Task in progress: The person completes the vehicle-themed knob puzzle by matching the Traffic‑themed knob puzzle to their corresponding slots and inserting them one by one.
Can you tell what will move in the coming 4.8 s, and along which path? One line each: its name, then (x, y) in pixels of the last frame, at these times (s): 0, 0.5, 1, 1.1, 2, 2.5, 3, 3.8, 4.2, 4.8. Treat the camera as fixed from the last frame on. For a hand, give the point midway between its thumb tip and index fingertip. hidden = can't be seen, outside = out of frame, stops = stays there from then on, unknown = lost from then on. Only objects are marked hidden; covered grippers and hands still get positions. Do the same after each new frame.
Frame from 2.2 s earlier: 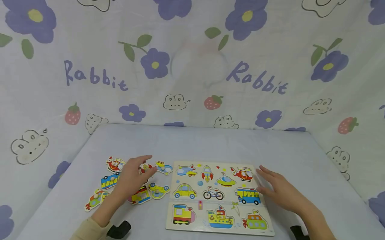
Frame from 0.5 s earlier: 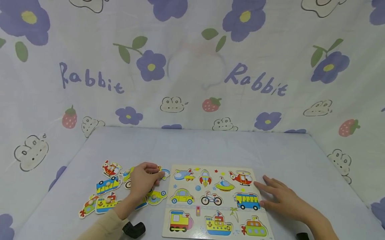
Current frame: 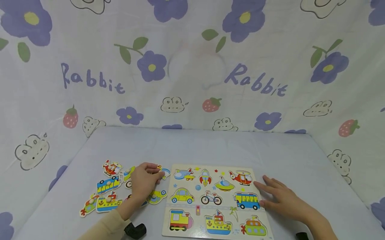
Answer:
blue and yellow airplane puzzle piece: (164, 173) (171, 167) (180, 173) (181, 174) (185, 177) stops
left hand: (167, 164) (175, 161) (184, 166) (184, 166) (189, 168) stops

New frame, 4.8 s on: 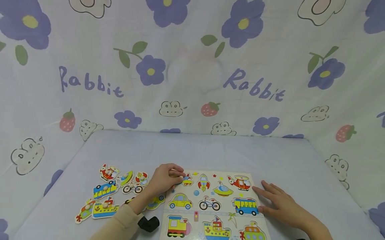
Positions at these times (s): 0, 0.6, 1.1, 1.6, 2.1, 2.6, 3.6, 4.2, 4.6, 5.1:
left hand: (188, 170) (188, 169) (155, 167) (149, 173) (153, 172) (153, 173) (152, 172) (152, 171) stops

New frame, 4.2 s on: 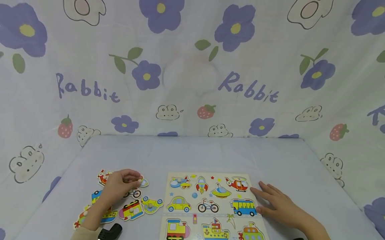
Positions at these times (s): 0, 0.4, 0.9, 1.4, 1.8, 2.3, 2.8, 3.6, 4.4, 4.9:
red and blue rocket puzzle piece: (142, 181) (142, 181) (142, 179) (144, 176) (164, 169) (183, 171) (195, 178) (202, 185) stops
left hand: (150, 174) (149, 173) (150, 172) (154, 168) (171, 164) (188, 166) (199, 169) (205, 176) stops

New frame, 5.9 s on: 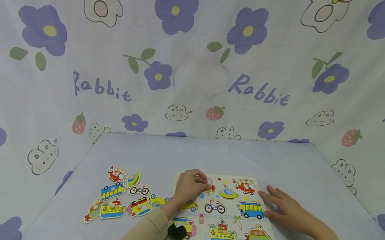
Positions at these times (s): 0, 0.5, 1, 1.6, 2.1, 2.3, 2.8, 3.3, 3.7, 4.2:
left hand: (211, 177) (210, 177) (198, 172) (142, 163) (143, 166) stops

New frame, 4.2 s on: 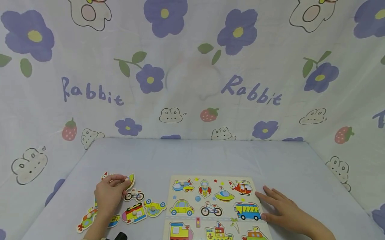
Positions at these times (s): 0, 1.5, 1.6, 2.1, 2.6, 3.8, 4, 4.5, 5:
yellow flying saucer puzzle piece: (130, 181) (135, 180) (135, 181) (138, 181) (141, 181) (174, 179) (180, 181) (190, 186) (200, 189)
left hand: (136, 173) (141, 172) (142, 172) (146, 172) (148, 173) (179, 170) (184, 172) (193, 178) (203, 179)

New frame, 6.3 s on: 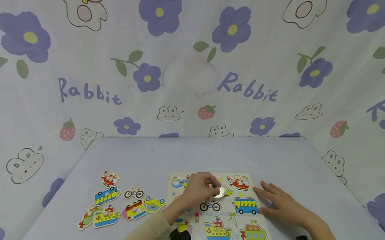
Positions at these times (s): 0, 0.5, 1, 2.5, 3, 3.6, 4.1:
left hand: (221, 182) (225, 184) (225, 182) (226, 182) (168, 161) (122, 165) (121, 170)

